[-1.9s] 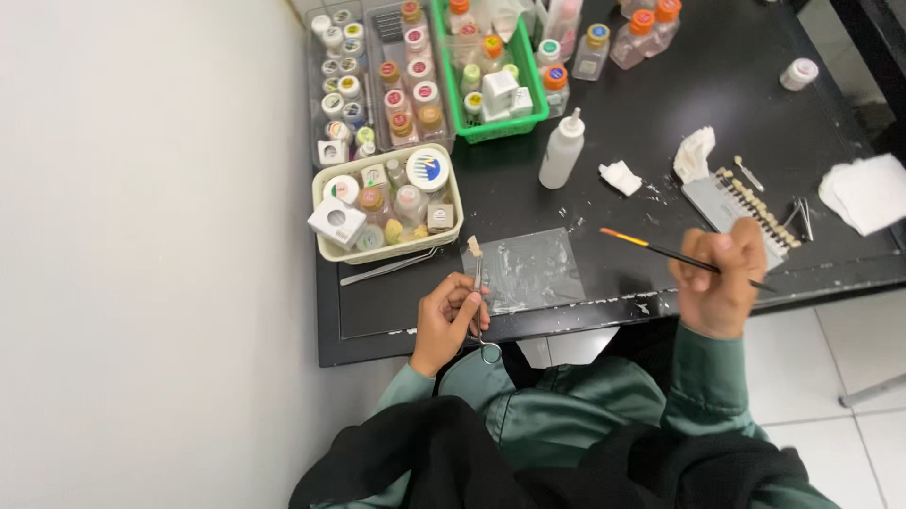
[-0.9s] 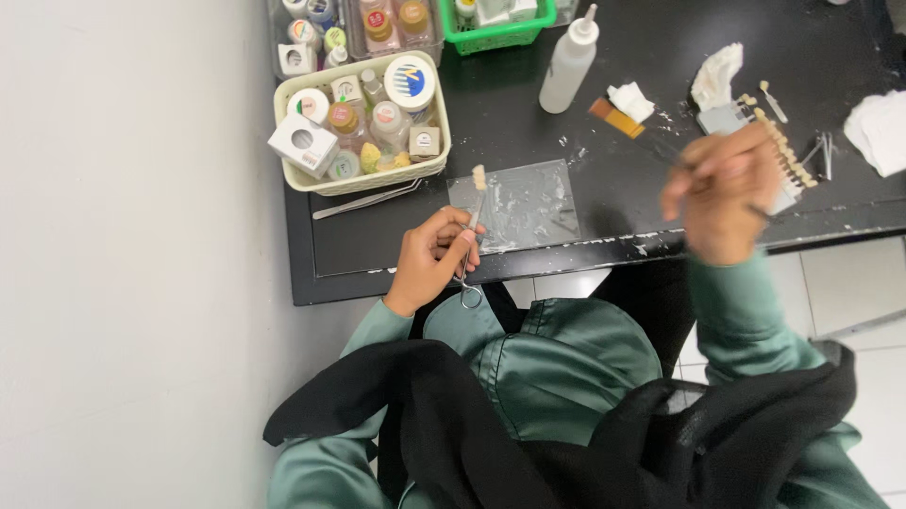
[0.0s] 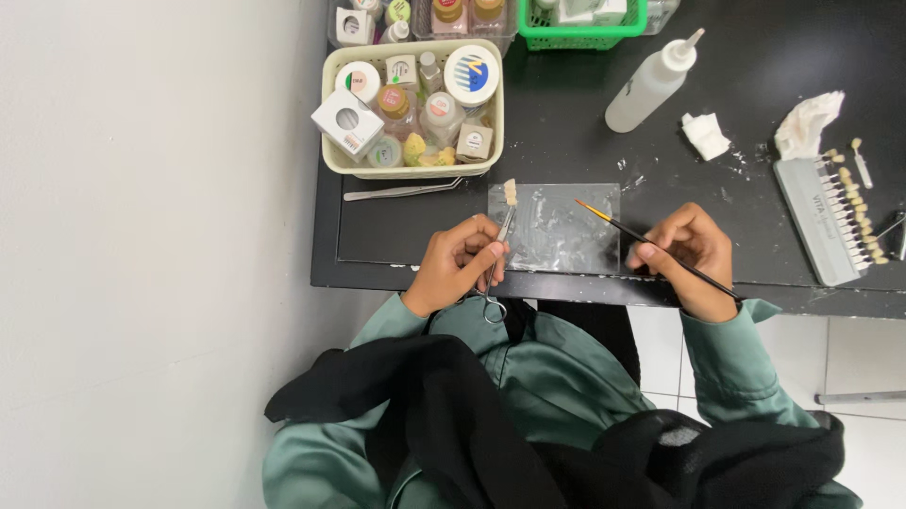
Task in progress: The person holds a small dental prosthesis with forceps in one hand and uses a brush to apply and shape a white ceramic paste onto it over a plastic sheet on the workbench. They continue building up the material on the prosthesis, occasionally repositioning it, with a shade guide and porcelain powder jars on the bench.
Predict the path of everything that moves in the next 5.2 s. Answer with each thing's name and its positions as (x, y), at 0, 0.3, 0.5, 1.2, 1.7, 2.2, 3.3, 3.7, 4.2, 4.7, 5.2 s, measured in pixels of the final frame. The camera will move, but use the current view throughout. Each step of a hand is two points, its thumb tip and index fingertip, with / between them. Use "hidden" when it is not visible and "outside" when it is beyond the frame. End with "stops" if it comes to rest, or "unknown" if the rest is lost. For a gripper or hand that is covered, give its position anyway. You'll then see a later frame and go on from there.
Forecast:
black-handled brush with orange tip: (657, 249) (652, 229) (655, 219) (658, 232) (655, 243) (652, 249) outside outside (901, 444) (721, 245) (683, 226)
steel ring-handled forceps: (495, 263) (499, 262) (500, 260) (495, 258) (490, 263) (489, 267) (547, 227) (543, 338) (526, 263) (495, 243) (490, 234)
small ivory dental prosthesis: (510, 191) (516, 188) (519, 187) (513, 187) (505, 194) (503, 198) (564, 129) (513, 247) (511, 164) (491, 153) (480, 150)
left hand: (499, 247)/(499, 251) (504, 244)/(506, 248) (506, 243)/(508, 247) (501, 240)/(505, 243) (495, 249)/(501, 249) (494, 256)/(499, 253) (553, 214)/(560, 207) (536, 331)/(550, 317) (523, 245)/(536, 236) (494, 222)/(507, 217) (484, 214)/(496, 212)
right hand: (647, 246)/(669, 244) (648, 236)/(665, 228) (652, 226)/(666, 216) (651, 226)/(680, 229) (643, 234)/(673, 241) (639, 245)/(668, 249) outside outside outside (804, 244)/(725, 267) (775, 205)/(707, 243)

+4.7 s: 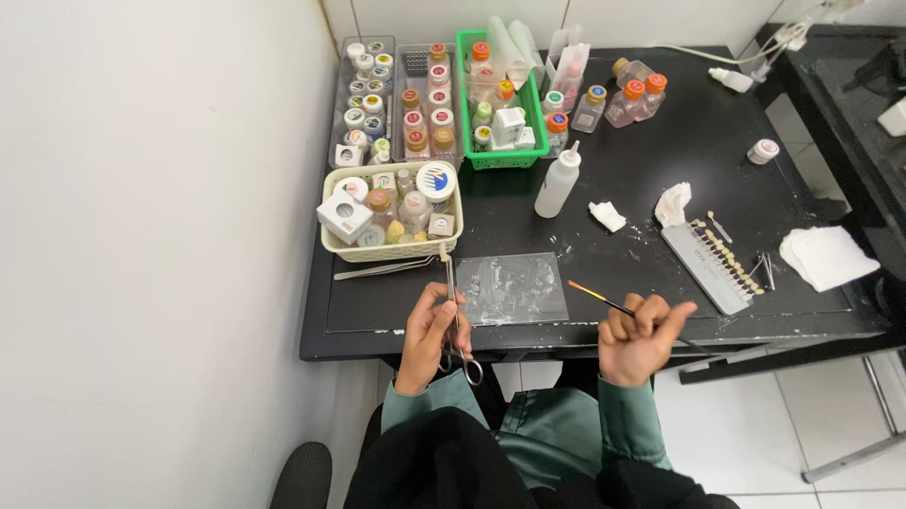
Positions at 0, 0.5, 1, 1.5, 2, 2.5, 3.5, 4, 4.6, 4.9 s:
black-handled brush with orange tip: (631, 314) (601, 303) (608, 298) (617, 298) (617, 296) (633, 254) (586, 277) (570, 284) (567, 290) (565, 292)
steel ring-handled forceps: (453, 322) (448, 315) (439, 320) (452, 322) (470, 332) (477, 303) (441, 307) (434, 305) stops
small ivory dental prosthesis: (444, 252) (437, 250) (432, 258) (440, 258) (468, 267) (502, 244) (482, 282) (487, 289) (492, 291) (490, 296)
left hand: (451, 303)/(461, 301) (443, 298)/(453, 298) (443, 297)/(451, 301) (448, 303)/(458, 306) (471, 311)/(469, 319) (489, 287)/(483, 292) (457, 308)/(449, 301) (459, 309)/(451, 304) (463, 311)/(459, 302) (456, 315)/(457, 304)
right hand: (685, 305)/(640, 332) (659, 280)/(621, 314) (642, 281)/(617, 294) (626, 283)/(628, 299) (614, 286)/(627, 300) (622, 248)/(642, 254) (586, 274)/(590, 276) (576, 283)/(581, 282) (568, 288)/(577, 290) (568, 287)/(577, 291)

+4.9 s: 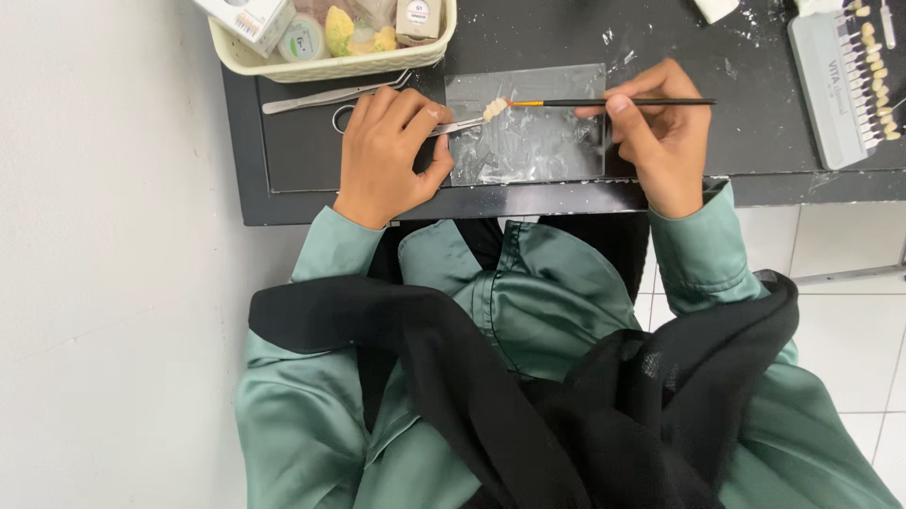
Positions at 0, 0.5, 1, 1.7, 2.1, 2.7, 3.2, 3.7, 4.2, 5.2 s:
black-handled brush with orange tip: (609, 102) (624, 104) (618, 105) (611, 114) (601, 137) outside outside outside (641, 103) (601, 132)
steel ring-handled forceps: (413, 133) (413, 136) (416, 136) (404, 148) (400, 169) (391, 176) (421, 164) (410, 138) (410, 135) (404, 133)
small ivory dental prosthesis: (494, 109) (492, 107) (498, 100) (492, 111) (480, 124) (450, 131) (487, 112) (496, 89) (496, 85) (482, 93)
left hand: (444, 137)/(444, 123) (442, 137)/(442, 121) (442, 135)/(450, 119) (439, 144)/(444, 131) (435, 156)/(439, 139) (412, 167)/(412, 155) (438, 150)/(439, 134) (447, 125)/(450, 108) (444, 126)/(447, 110) (436, 131)/(433, 118)
right hand: (616, 94)/(628, 99) (639, 90)/(648, 102) (624, 100)/(645, 101) (619, 117)/(639, 117) (607, 138)/(624, 139) outside outside outside/(836, 488) (650, 97)/(656, 85) (575, 112)/(598, 117)

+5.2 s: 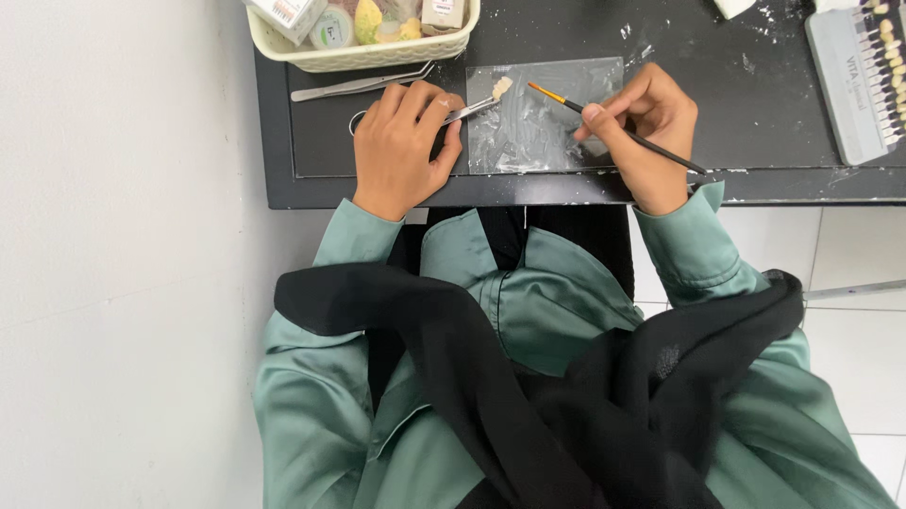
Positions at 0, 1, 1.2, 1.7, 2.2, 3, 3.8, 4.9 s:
black-handled brush with orange tip: (617, 127) (596, 122) (591, 124) (592, 128) (596, 143) (618, 157) (600, 152) (596, 151)
small ivory dental prosthesis: (501, 88) (489, 87) (489, 87) (489, 87) (491, 86) (504, 104) stops
left hand: (455, 124)/(453, 111) (258, 440)/(270, 425) outside (384, 499)/(409, 483) (443, 126)/(437, 104) (448, 126)/(448, 112) (451, 131)/(455, 111) (455, 131)/(453, 115)
right hand: (591, 108)/(615, 112) (566, 104)/(593, 108) (560, 108)/(587, 116) (565, 110)/(591, 115) (567, 126)/(591, 132) (584, 135)/(608, 144) (573, 142)/(600, 134) (569, 145)/(597, 139)

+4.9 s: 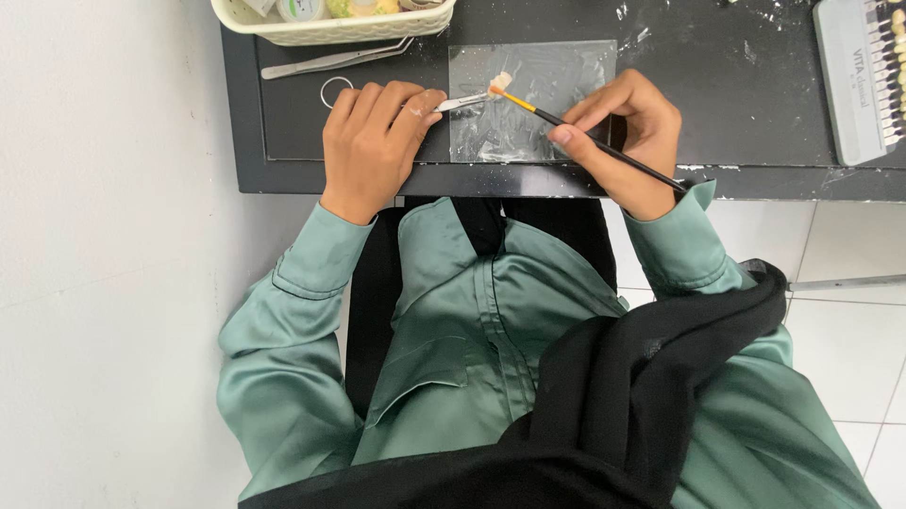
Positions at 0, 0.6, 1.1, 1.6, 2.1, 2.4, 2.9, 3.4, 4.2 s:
black-handled brush with orange tip: (587, 139) (588, 145) (590, 152) (596, 148) (606, 151) (610, 158) (603, 167) (612, 179) (620, 175)
steel ring-handled forceps: (413, 110) (412, 115) (413, 116) (413, 115) (413, 114) (409, 115) (416, 126) stops
small ivory dental prosthesis: (500, 83) (501, 88) (501, 89) (502, 88) (501, 88) (499, 92) (506, 104) stops
left hand: (440, 113)/(438, 95) (440, 117)/(441, 98) (439, 117)/(440, 97) (438, 119)/(440, 97) (439, 119)/(441, 97) (438, 123)/(440, 100) (430, 130)/(447, 108) stops
right hand: (560, 131)/(589, 125) (562, 136)/(591, 129) (562, 145)/(590, 137) (568, 139)/(598, 133) (574, 137)/(605, 137) (579, 141)/(611, 144) (574, 153)/(601, 150) (577, 157)/(607, 158) (583, 150)/(613, 151)

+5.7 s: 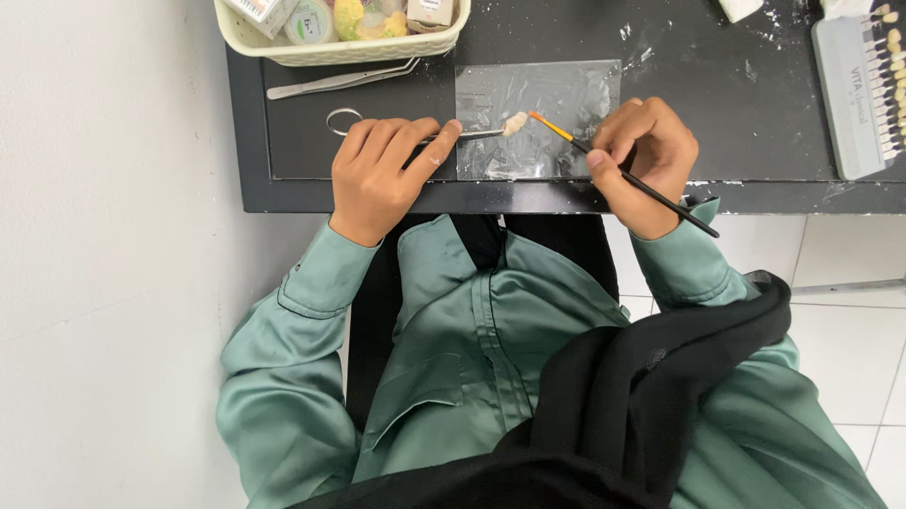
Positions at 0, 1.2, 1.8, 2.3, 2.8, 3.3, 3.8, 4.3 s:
black-handled brush with orange tip: (624, 174) (799, 286) hidden hidden (695, 200) (638, 176) (625, 181) (619, 174)
right hand: (595, 152)/(622, 157) (800, 385)/(793, 323) (850, 479)/(871, 462) (829, 448)/(855, 431) (678, 204)/(705, 190) (593, 142)/(624, 143) (580, 151)/(609, 151) (576, 143)/(602, 143)

